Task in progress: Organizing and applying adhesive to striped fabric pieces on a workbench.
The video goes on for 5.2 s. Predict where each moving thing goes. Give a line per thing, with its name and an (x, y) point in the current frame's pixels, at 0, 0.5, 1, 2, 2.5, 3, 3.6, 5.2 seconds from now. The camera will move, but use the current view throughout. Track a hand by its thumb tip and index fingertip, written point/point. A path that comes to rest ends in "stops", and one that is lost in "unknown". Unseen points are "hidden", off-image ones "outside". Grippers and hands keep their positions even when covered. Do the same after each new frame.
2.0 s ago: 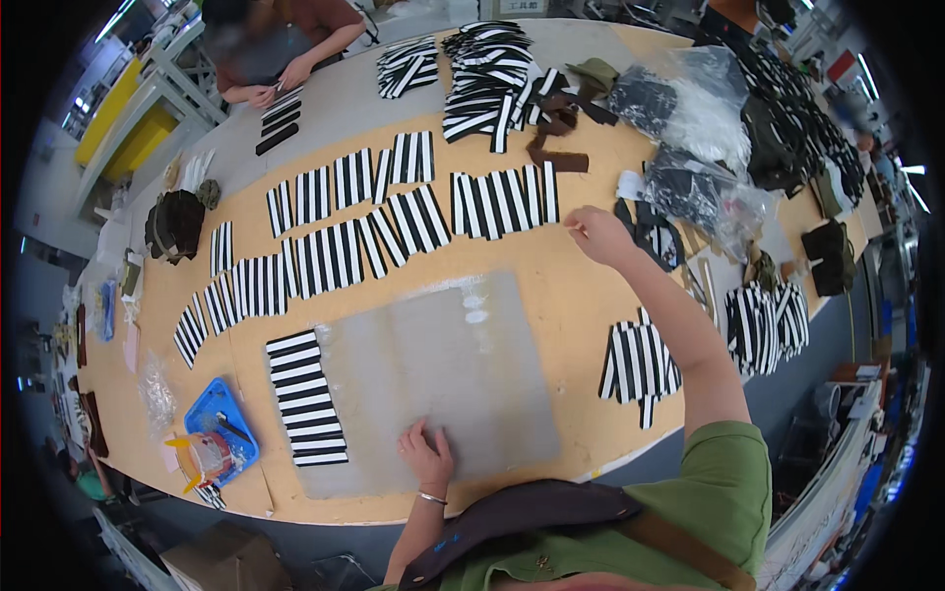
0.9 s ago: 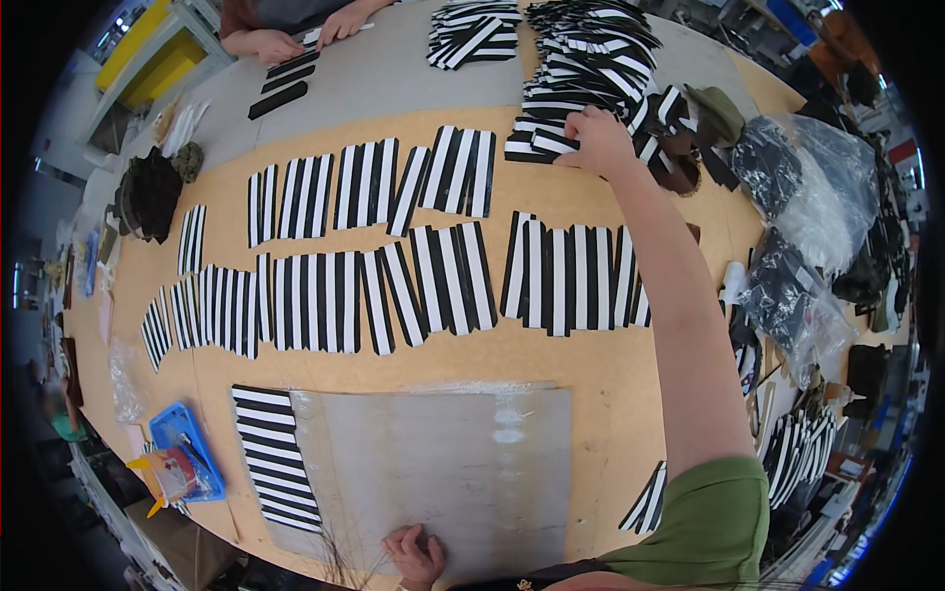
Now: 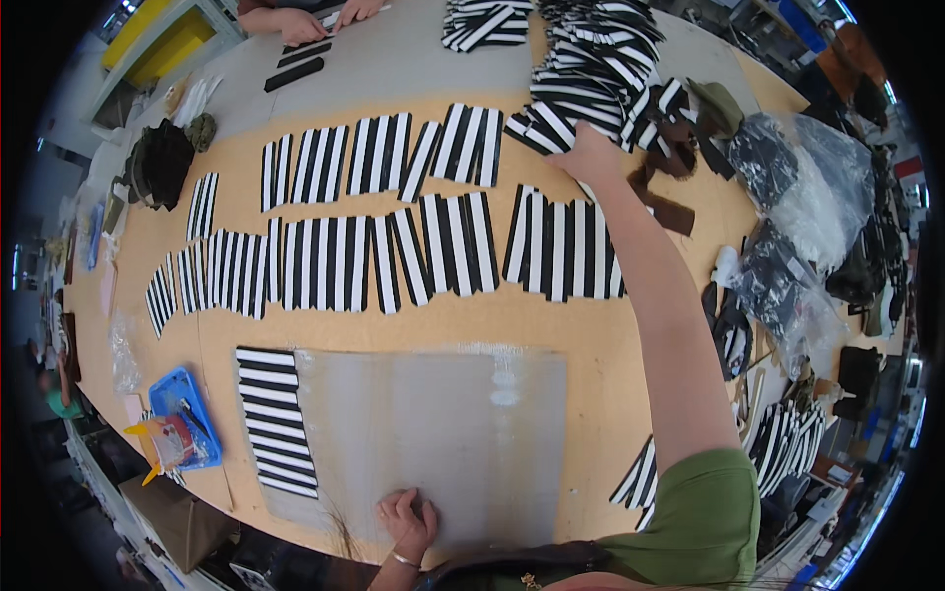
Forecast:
bunch of black and white fabric strips: (558, 136) (614, 449) (598, 498) (396, 520) (337, 528) (342, 531) stops
black and white fabric strip: hidden hidden hidden hidden hidden (325, 535) (300, 506) (291, 498)
left hand: (425, 503)/(412, 491) (423, 484)/(410, 472) (419, 480)/(405, 464) (277, 459)/(268, 445) (286, 468)/(273, 454) (331, 521)/(326, 512) (299, 492)/(297, 481) (341, 527)/(337, 525)
right hand: (548, 163)/(578, 131) (598, 464)/(631, 432) (584, 509)/(623, 494) (423, 529)/(429, 522) (357, 530)/(356, 525) (363, 531)/(359, 523) (338, 502)/(342, 498) (361, 532)/(359, 529)

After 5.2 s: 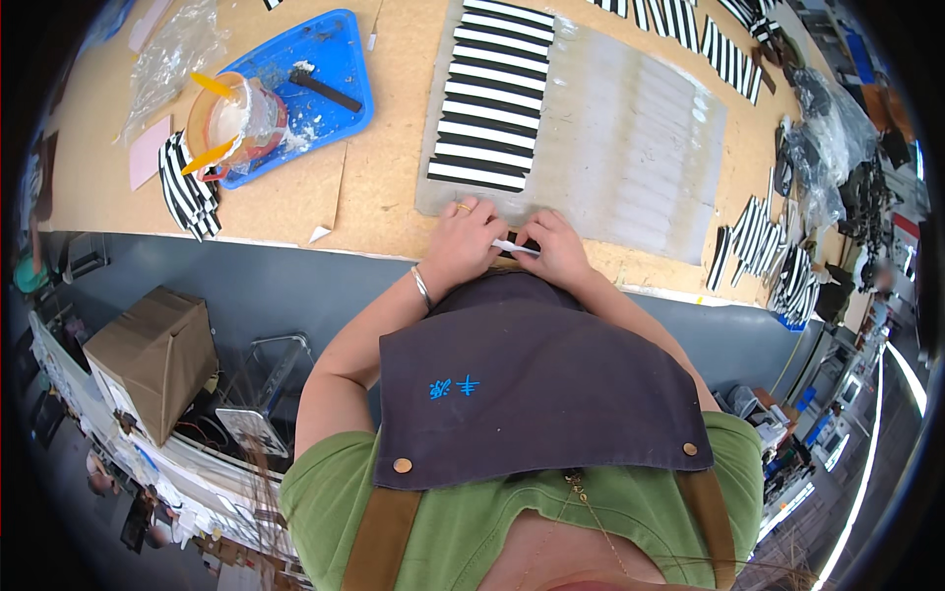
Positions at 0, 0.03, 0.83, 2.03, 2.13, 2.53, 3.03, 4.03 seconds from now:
bunch of black and white fabric strips: (508, 248) (508, 248) (502, 242) (503, 252) (504, 251) (497, 249) (497, 249) (646, 155)
black and white fabric strip: (509, 245) (509, 247) (478, 200) (479, 191) stops
black and white fabric strip: hidden hidden hidden (501, 251) (502, 250) (481, 219) (486, 223) (468, 201)
left hand: (496, 245)/(500, 236) (497, 245)/(501, 237) (439, 187)/(428, 171) (492, 260)/(497, 246) (493, 256)/(496, 245) (449, 214)/(443, 204) (461, 226)/(455, 211) (625, 150)/(625, 134)
right hand: (520, 251)/(525, 243) (520, 251)/(525, 243) (506, 206)/(511, 201) (513, 256)/(518, 249) (512, 252)/(516, 243) (518, 227)/(522, 221) (520, 231)/(528, 220) (659, 162)/(662, 156)

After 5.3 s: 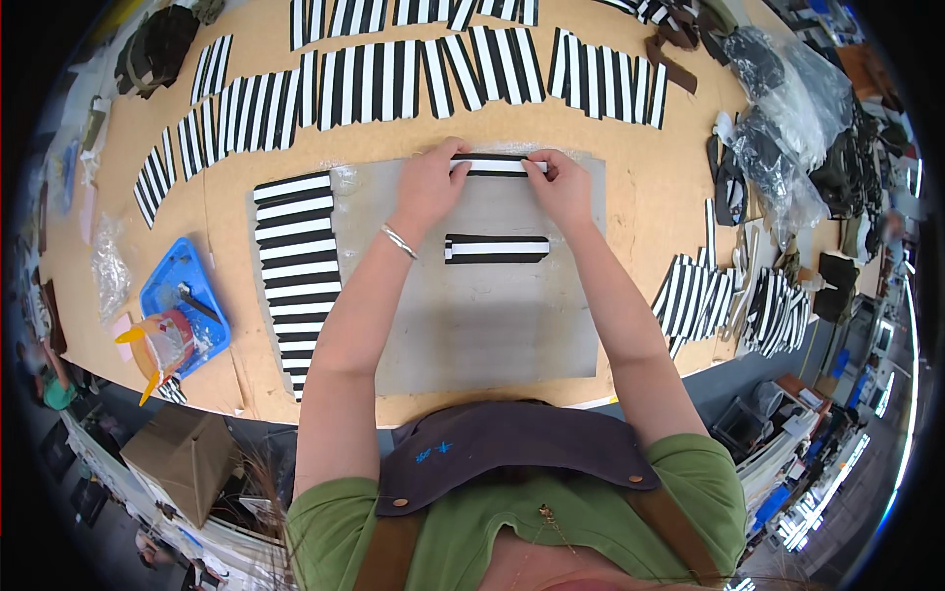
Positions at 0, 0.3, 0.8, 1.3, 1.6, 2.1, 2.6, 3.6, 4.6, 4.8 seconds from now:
black and white fabric strip: hidden hidden (497, 247) (497, 195) (496, 186) stops
black and white fabric strip: hidden hidden hidden hidden hidden (495, 256) (496, 253) (497, 207) stops
left hand: (468, 167)/(463, 153) (462, 163)/(458, 155) (474, 257)/(469, 244) (472, 198)/(463, 195) (466, 182)/(457, 180) (474, 253)/(469, 240) (476, 258)/(472, 249) (467, 204)/(457, 200) (465, 228)/(459, 226) (467, 231)/(463, 227)
right hand: (527, 166)/(532, 162) (526, 164)/(534, 157) (514, 255)/(519, 241) (524, 197)/(531, 190) (529, 185)/(535, 181) (517, 242)/(524, 229) (515, 255)/(522, 248) (530, 205)/(538, 202) (527, 230)/(533, 226) (529, 231)/(537, 223)

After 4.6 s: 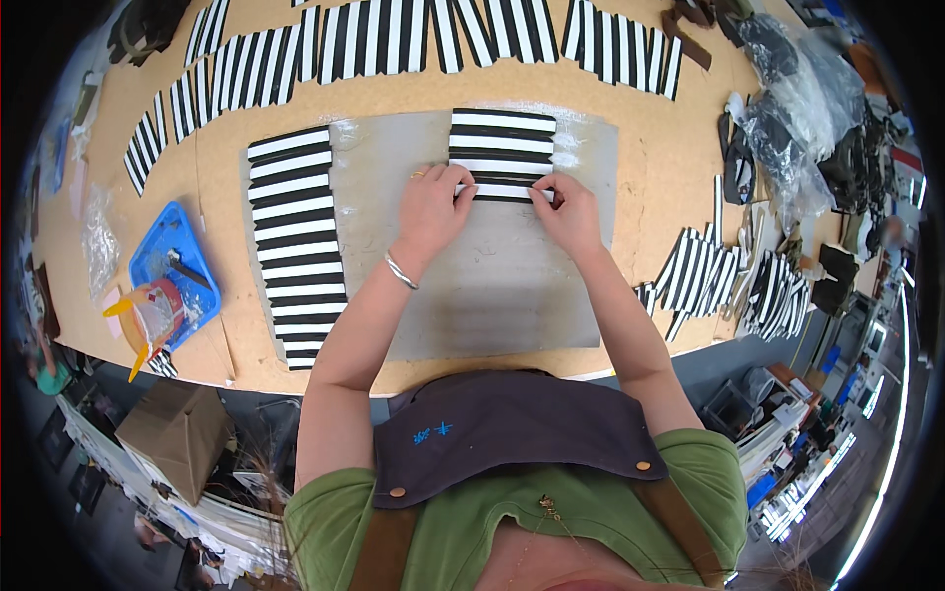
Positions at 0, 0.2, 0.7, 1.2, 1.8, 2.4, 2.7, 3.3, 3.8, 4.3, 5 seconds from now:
small stack of black and white fabric strips: (644, 295) (644, 295) (644, 295) (644, 318) (489, 283) (493, 281) stops
black and white fabric strip: hidden hidden hidden hidden hidden (493, 283) (501, 233) (502, 211) stops
black and white fabric strip: hidden hidden hidden hidden hidden hidden hidden hidden (493, 279) (501, 255) (502, 235)
left hand: (470, 187)/(464, 184) (473, 190)/(468, 185) (437, 258)/(448, 250) (448, 291)/(459, 287) (440, 267)/(443, 253) (472, 276)/(476, 263) (482, 229)/(480, 219) (469, 200)/(462, 197) (472, 273)/(473, 261) (476, 248)/(470, 245) (475, 240)/(470, 230)
right hand: (534, 192)/(540, 188) (537, 193)/(545, 185) (630, 320)/(650, 320) (624, 321)/(643, 325) (506, 288)/(512, 267) (512, 283)/(515, 277) (522, 234)/(526, 227) (537, 205)/(543, 203) (508, 281)/(514, 267) (521, 254)/(527, 248) (531, 238)/(540, 226)

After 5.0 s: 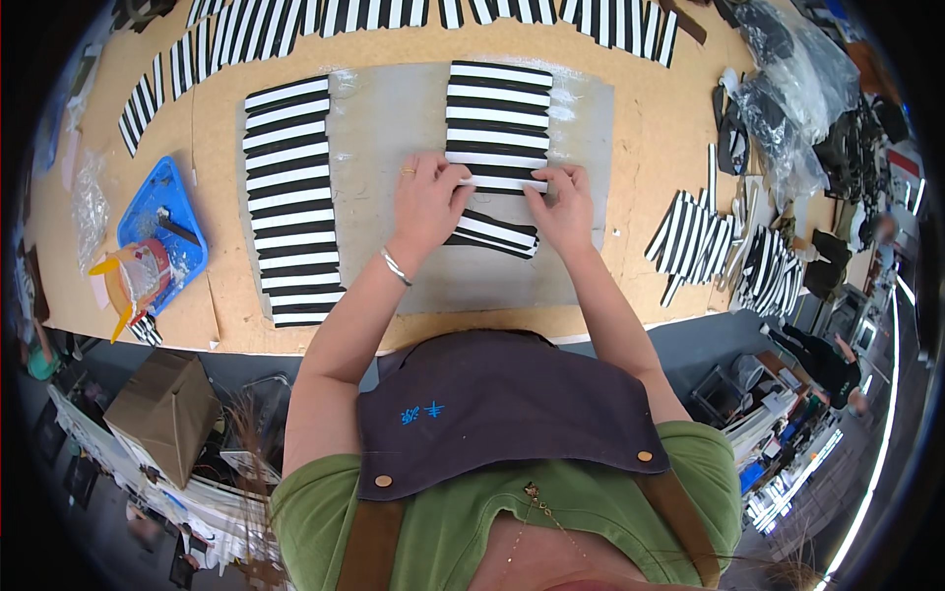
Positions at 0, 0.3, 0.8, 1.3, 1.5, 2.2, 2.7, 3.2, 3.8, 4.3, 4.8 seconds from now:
small stack of black and white fabric strips: (492, 233) (491, 235) (490, 239) (490, 239) (490, 239) (495, 246) (484, 275) stops
black and white fabric strip: hidden (492, 234) (495, 228) (494, 206) stops
black and white fabric strip: hidden hidden hidden hidden hidden hidden hidden (483, 283) (495, 229) stops
left hand: (469, 193)/(465, 182) (465, 241)/(465, 227) (472, 232)/(469, 221) (468, 193)/(457, 183) (466, 191)/(455, 180) (476, 265)/(475, 246) (461, 285)/(464, 270) (464, 287)/(468, 269) (466, 224)/(457, 218) (471, 251)/(465, 238) (466, 289)/(466, 282)
right hand: (526, 194)/(535, 182) (506, 246)/(511, 231) (507, 244)/(513, 236) (528, 207)/(533, 203) (527, 208)/(533, 201) (500, 258)/(510, 238) (502, 286)/(505, 269) (495, 283)/(502, 272) (526, 226)/(532, 224) (515, 245)/(525, 232) (499, 289)/(503, 283)

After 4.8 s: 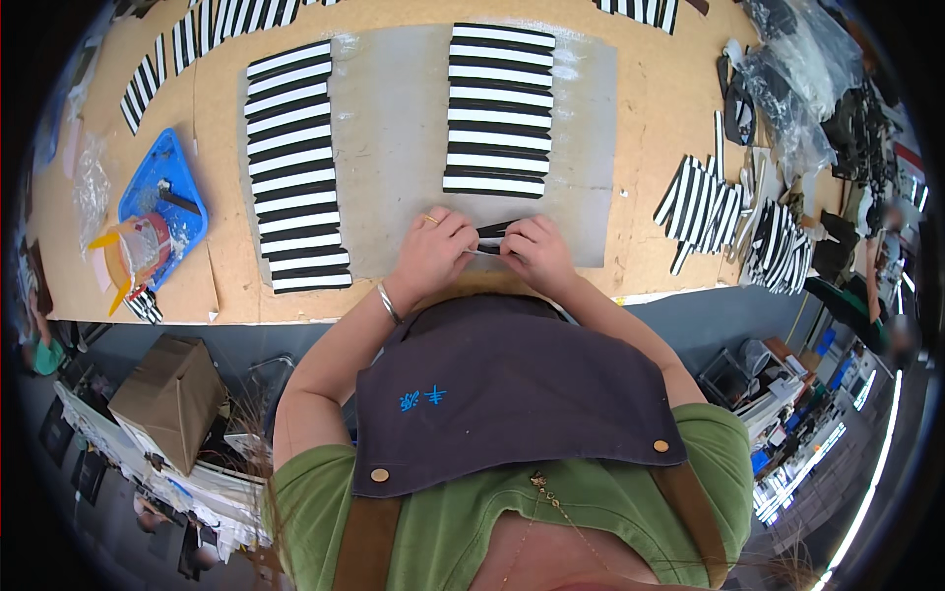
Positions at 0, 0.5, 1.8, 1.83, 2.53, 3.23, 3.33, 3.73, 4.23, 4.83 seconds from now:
small stack of black and white fabric strips: (490, 238) (489, 239) (488, 265) stops
black and white fabric strip: (489, 247) (495, 210) (492, 203) stops
black and white fabric strip: hidden hidden (488, 268) (488, 269) (490, 264) (491, 224) stops
black and white fabric strip: hidden hidden hidden hidden hidden hidden hidden (486, 268) (493, 252) (493, 242)
left hand: (470, 252)/(470, 244) (467, 207)/(461, 205) (467, 275)/(471, 261) (466, 275)/(471, 262) (470, 264)/(465, 262) (460, 220)/(454, 220) (460, 222)/(455, 220) (465, 277)/(466, 265) (467, 251)/(460, 249) (466, 239)/(459, 234)
right hand: (504, 253)/(509, 246) (525, 212)/(529, 206) (507, 276)/(508, 263) (507, 275)/(508, 263) (506, 272)/(511, 268) (524, 223)/(530, 220) (523, 225)/(530, 221) (502, 279)/(508, 269) (517, 252)/(522, 247) (523, 234)/(533, 228)

